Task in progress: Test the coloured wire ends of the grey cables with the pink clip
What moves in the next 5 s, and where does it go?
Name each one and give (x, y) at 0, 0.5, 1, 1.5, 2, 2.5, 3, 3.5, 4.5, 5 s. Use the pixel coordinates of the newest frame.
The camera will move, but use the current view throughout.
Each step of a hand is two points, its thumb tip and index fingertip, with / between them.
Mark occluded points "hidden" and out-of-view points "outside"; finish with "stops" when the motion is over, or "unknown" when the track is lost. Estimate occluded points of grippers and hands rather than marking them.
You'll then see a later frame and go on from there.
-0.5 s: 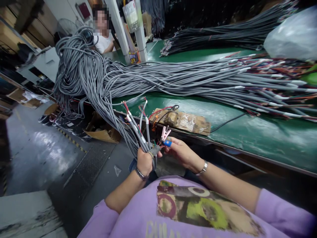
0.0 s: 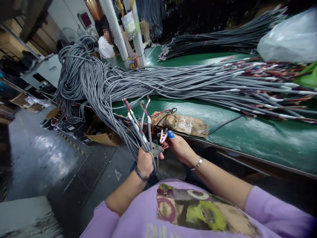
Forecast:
left hand: (162, 146)/(161, 154) (162, 146)/(161, 153) (159, 146)/(159, 155) (161, 145)/(159, 152) (161, 150)/(161, 158) (160, 150)/(160, 156) (165, 155)/(164, 160) (156, 148)/(156, 153) (163, 146)/(162, 152) (162, 147)/(161, 154)
right hand: (168, 131)/(162, 141) (168, 128)/(158, 138) (166, 131)/(161, 137) (166, 131)/(159, 136) (160, 147)/(161, 149) (163, 148)/(160, 146) (157, 148)/(160, 151) (160, 149)/(165, 151) (165, 130)/(163, 137) (168, 129)/(162, 138)

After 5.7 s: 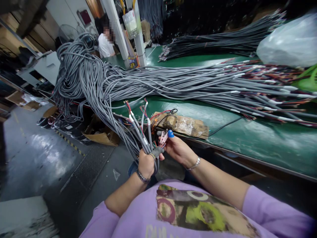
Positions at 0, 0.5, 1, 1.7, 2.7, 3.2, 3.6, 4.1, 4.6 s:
right hand: (168, 130)/(161, 136) (170, 130)/(162, 137) (170, 133)/(162, 140) (168, 130)/(162, 135) (162, 149)/(166, 153) (167, 140)/(166, 147) (168, 130)/(161, 137) (167, 128)/(162, 134) (169, 133)/(162, 141)

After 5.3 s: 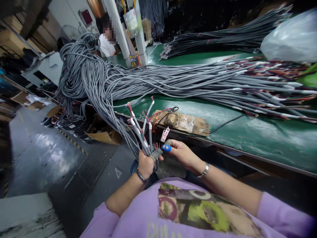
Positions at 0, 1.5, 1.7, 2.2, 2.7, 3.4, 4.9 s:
left hand: (160, 149)/(162, 156) (160, 147)/(160, 152) (158, 147)/(159, 154) (158, 145)/(160, 153) (161, 144)/(162, 151) (156, 142)/(158, 150) (156, 149)/(157, 147)
right hand: (163, 147)/(167, 151) (160, 145)/(162, 147) (160, 145)/(164, 148) (168, 130)/(163, 137) (167, 129)/(163, 134) (167, 130)/(165, 136) (167, 138)/(163, 144)

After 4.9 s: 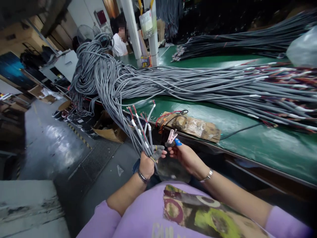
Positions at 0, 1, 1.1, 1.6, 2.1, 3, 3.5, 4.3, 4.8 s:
bunch of grey cables with coloured wire ends: (147, 143) (137, 145) (137, 144) (149, 143) (155, 144) (151, 143) (147, 142) (149, 143) (153, 144)
left hand: (162, 150)/(163, 148) (149, 149)/(154, 154) (153, 150)/(155, 151) (165, 156)/(165, 158) (168, 157)/(163, 161) (165, 152)/(163, 156) (161, 148)/(160, 152) (165, 152)/(162, 155) (166, 154)/(163, 157)
right hand: (174, 140)/(169, 146) (161, 170)/(161, 172) (160, 170)/(161, 174) (160, 174)/(163, 177) (164, 155)/(168, 154) (165, 151)/(167, 153) (166, 152)/(168, 154) (163, 149)/(166, 152) (163, 149)/(166, 153)

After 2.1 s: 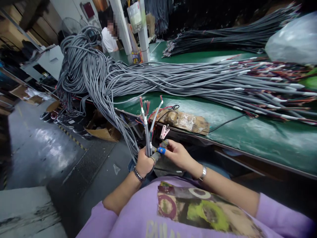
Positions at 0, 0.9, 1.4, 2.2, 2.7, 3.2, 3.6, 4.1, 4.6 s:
bunch of grey cables with coloured wire ends: (149, 141) (144, 140) (140, 139) (143, 140) (147, 140) (143, 139) (143, 139) (142, 138) (147, 134)
left hand: (162, 152)/(157, 157) (158, 148)/(157, 152) (155, 144)/(154, 148) (159, 147)/(156, 151) (160, 149)/(157, 153) (157, 146)/(155, 150) (157, 146)/(156, 151) (156, 145)/(155, 150) (161, 143)/(159, 147)
right hand: (158, 151)/(161, 150) (158, 147)/(160, 148) (159, 148)/(162, 149) (157, 144)/(160, 148) (156, 144)/(159, 149) (157, 147)/(159, 147) (159, 146)/(162, 149) (161, 148)/(164, 151) (167, 130)/(163, 137)

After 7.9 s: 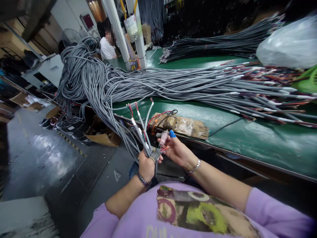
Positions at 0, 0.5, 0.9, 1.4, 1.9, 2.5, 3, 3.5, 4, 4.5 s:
bunch of grey cables with coloured wire ends: (145, 143) (146, 145) (153, 145) (145, 142) (150, 140) (149, 143) (154, 145) (148, 145) (145, 146) (145, 145)
left hand: (159, 149)/(158, 152) (159, 151)/(158, 156) (165, 156)/(161, 158) (159, 148)/(157, 151) (164, 148)/(161, 150) (163, 152)/(159, 154) (166, 158)/(163, 158) (163, 155)/(160, 157) (159, 154)/(158, 156) (159, 153)/(159, 158)
right hand: (169, 130)/(162, 137) (162, 147)/(161, 149) (159, 152)/(162, 155) (167, 136)/(162, 139) (168, 130)/(161, 136) (167, 142)/(163, 147) (160, 154)/(161, 157) (161, 153)/(163, 154) (158, 150)/(160, 154) (159, 151)/(158, 152)

